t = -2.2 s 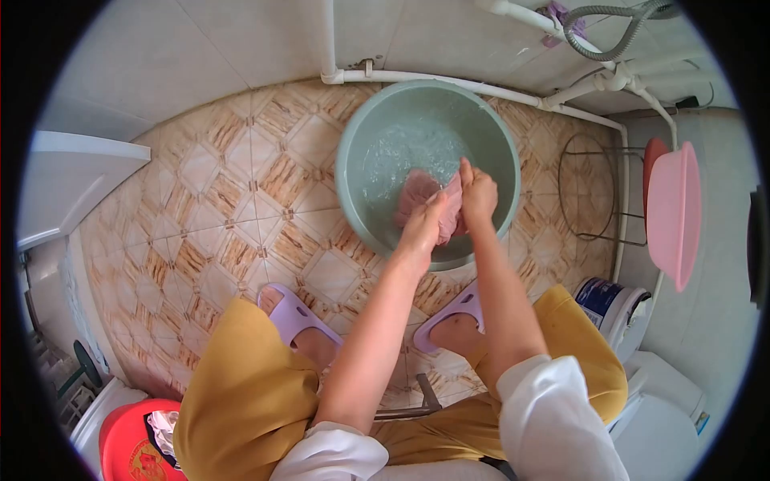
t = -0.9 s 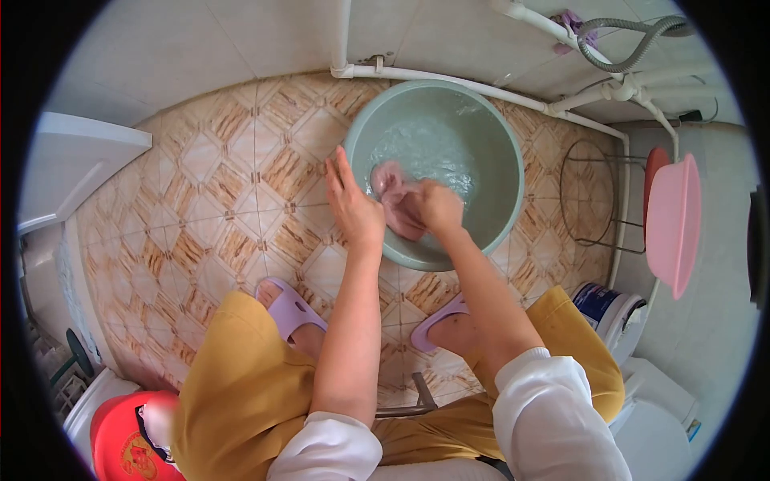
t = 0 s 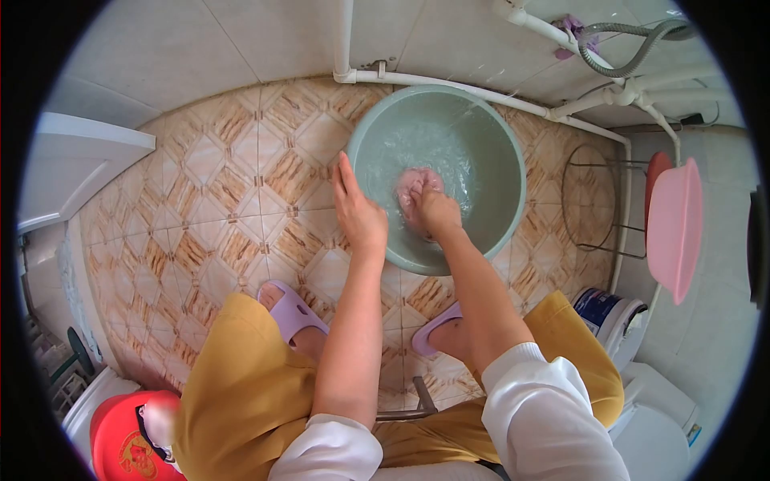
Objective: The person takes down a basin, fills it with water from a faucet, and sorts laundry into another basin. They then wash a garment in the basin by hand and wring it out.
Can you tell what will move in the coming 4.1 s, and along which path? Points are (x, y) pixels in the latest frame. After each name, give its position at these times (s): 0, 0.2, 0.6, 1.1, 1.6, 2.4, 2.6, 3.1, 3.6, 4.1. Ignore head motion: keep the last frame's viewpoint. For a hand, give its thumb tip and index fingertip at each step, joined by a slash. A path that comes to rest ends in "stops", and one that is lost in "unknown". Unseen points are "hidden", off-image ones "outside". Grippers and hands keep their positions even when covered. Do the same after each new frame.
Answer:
green plastic basin: (436, 179) (437, 178) (440, 181) (435, 190) (400, 258) (399, 252) stops
pink garment: (416, 196) (431, 196) (431, 196) (431, 196) (431, 196) (377, 257) (382, 272) (417, 263) (429, 258) (416, 276)
left hand: (363, 197)/(344, 155) (366, 197)/(343, 156) (364, 197)/(340, 157) (358, 223)/(334, 178) (346, 309)/(310, 282) (372, 293)/(367, 266) (363, 291)/(363, 259) (381, 289)/(388, 270) (399, 294)/(395, 278) (395, 301)/(392, 292)
right hand: (413, 196)/(426, 190) (471, 160)/(477, 150) unknown

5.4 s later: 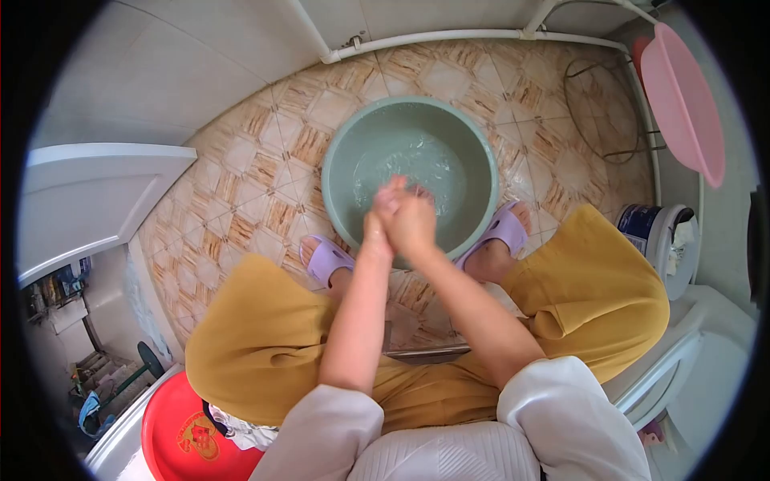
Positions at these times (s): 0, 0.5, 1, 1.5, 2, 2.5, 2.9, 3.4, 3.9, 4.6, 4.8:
left hand: (389, 189)/(403, 180) (386, 194)/(403, 186) (387, 186)/(407, 179) (392, 189)/(408, 191) (383, 195)/(375, 188) (382, 202)/(371, 188) (394, 201)/(388, 200) (389, 192)/(407, 190) (374, 188)/(393, 182) (377, 187)/(401, 183) (381, 184)/(406, 180)
right hand: (389, 192)/(398, 193) (398, 184)/(412, 186) (398, 182)/(407, 188) (409, 174)/(418, 174) (413, 195)/(410, 171) (416, 189)/(417, 178) (419, 175)/(421, 171) (399, 177)/(403, 190) (379, 194)/(384, 202) (379, 189)/(386, 196) (419, 160)/(425, 173)

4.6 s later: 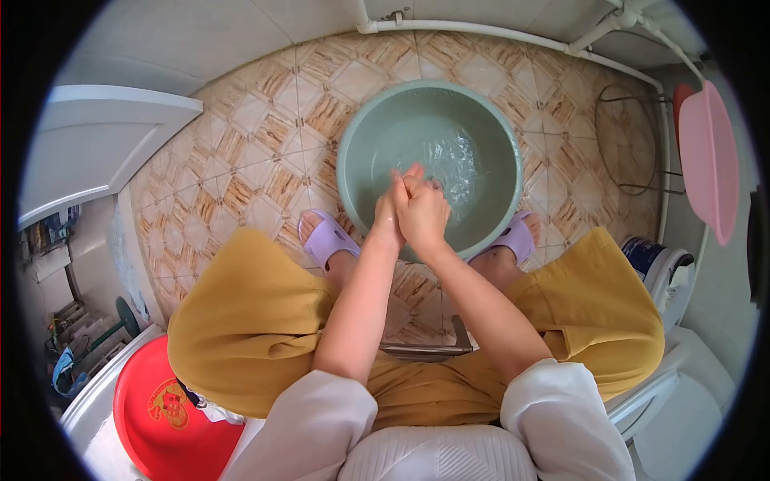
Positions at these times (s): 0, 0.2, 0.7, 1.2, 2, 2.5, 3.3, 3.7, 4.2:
pink garment: (419, 184) (432, 199) (426, 175) (409, 189) (427, 185) (432, 186) (415, 182) (415, 194) (424, 183)
left hand: (399, 173)/(424, 174) (406, 172)/(430, 172) (398, 181)/(394, 178) (389, 176)/(400, 181) (422, 183)/(434, 174) (399, 177)/(404, 172) (393, 184)/(385, 179) (409, 189)/(433, 180) (400, 201)/(415, 189)
right hand: (403, 177)/(408, 185) (447, 154)/(449, 167) (427, 189)/(428, 164) (401, 194)/(402, 190) (439, 168)/(431, 187) (473, 162)/(474, 171) (438, 183)/(441, 181) (374, 217)/(380, 208) (411, 170)/(415, 183)

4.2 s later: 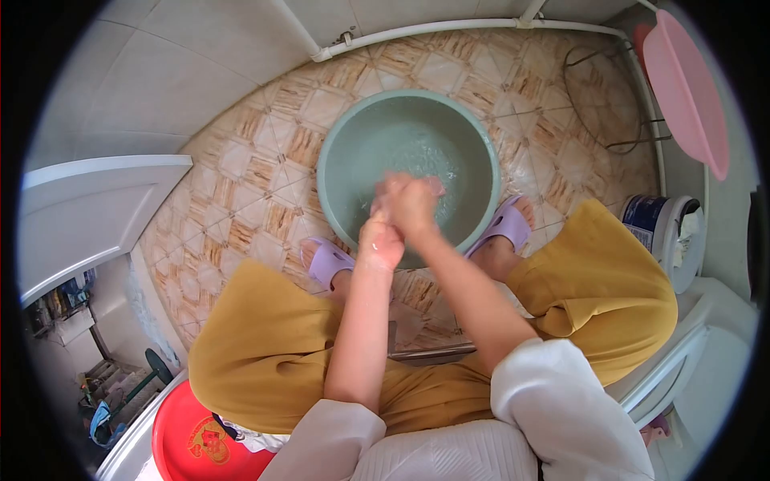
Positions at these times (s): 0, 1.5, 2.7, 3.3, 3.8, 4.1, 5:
pink garment: (397, 192) (403, 195) (402, 200) (405, 212) (416, 206) (421, 216) (400, 182)
left hand: (377, 214)/(388, 200) (378, 207)/(376, 207) (381, 200)/(396, 185) (395, 220)/(411, 203) (395, 217)/(399, 207) (386, 214)/(372, 196) (382, 192)/(367, 176)
right hand: (383, 183)/(391, 193) (415, 163)/(422, 151) (379, 203)/(385, 215) (404, 188)/(411, 199) (443, 175)/(439, 194) (430, 179)/(425, 196) (406, 180)/(400, 160)

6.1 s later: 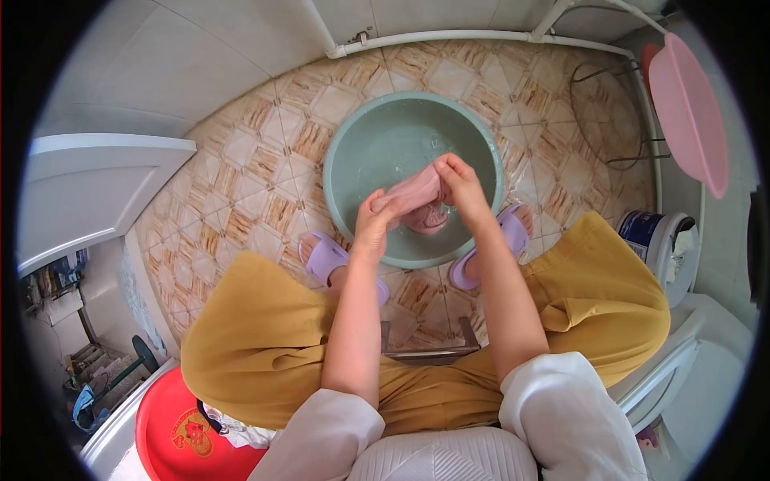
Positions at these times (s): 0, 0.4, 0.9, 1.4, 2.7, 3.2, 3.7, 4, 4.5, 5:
pink garment: (416, 196) (415, 207) (421, 215) (420, 212) (402, 200) (395, 205) (404, 201) (408, 199) (400, 190) (389, 191)
left hand: (394, 194)/(396, 197) (397, 193)/(416, 183) (393, 193)/(413, 186) (404, 194)/(415, 195) (380, 184)/(402, 185) (396, 196)/(413, 192) (389, 191)/(403, 190) (386, 193)/(368, 196) (392, 209)/(370, 197) (376, 195)/(383, 205)
right hand: (436, 164)/(431, 169) (412, 171)/(418, 182) (404, 184)/(405, 192) (426, 169)/(433, 182) (370, 212)/(378, 213) (401, 186)/(409, 183) (416, 171)/(422, 184) (466, 156)/(466, 167) (406, 214)/(412, 179) (414, 201)/(414, 183)

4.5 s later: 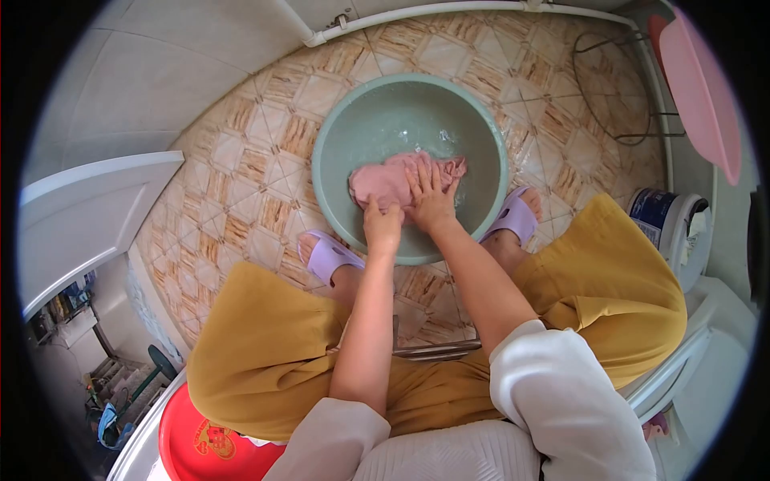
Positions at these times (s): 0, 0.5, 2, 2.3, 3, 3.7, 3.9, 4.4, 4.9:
pink garment: (397, 182) (385, 184) (410, 171) (414, 167) (399, 175) (395, 199) (411, 178) (400, 192) (408, 187)
left hand: (389, 204)/(365, 191) (370, 191)/(380, 199) (407, 196)/(411, 190) (393, 196)/(386, 185) (407, 213)/(392, 202) (364, 171)/(380, 192) (382, 194)/(378, 203) (398, 186)/(408, 167) (383, 189)/(402, 176)
right hand: (406, 205)/(408, 168) (412, 193)/(411, 173) (437, 156)/(427, 169) (427, 160)/(427, 157) (414, 182)/(415, 152) (392, 167)/(387, 177) (430, 134)/(424, 141) (398, 161)/(406, 168) (385, 190)/(395, 195)

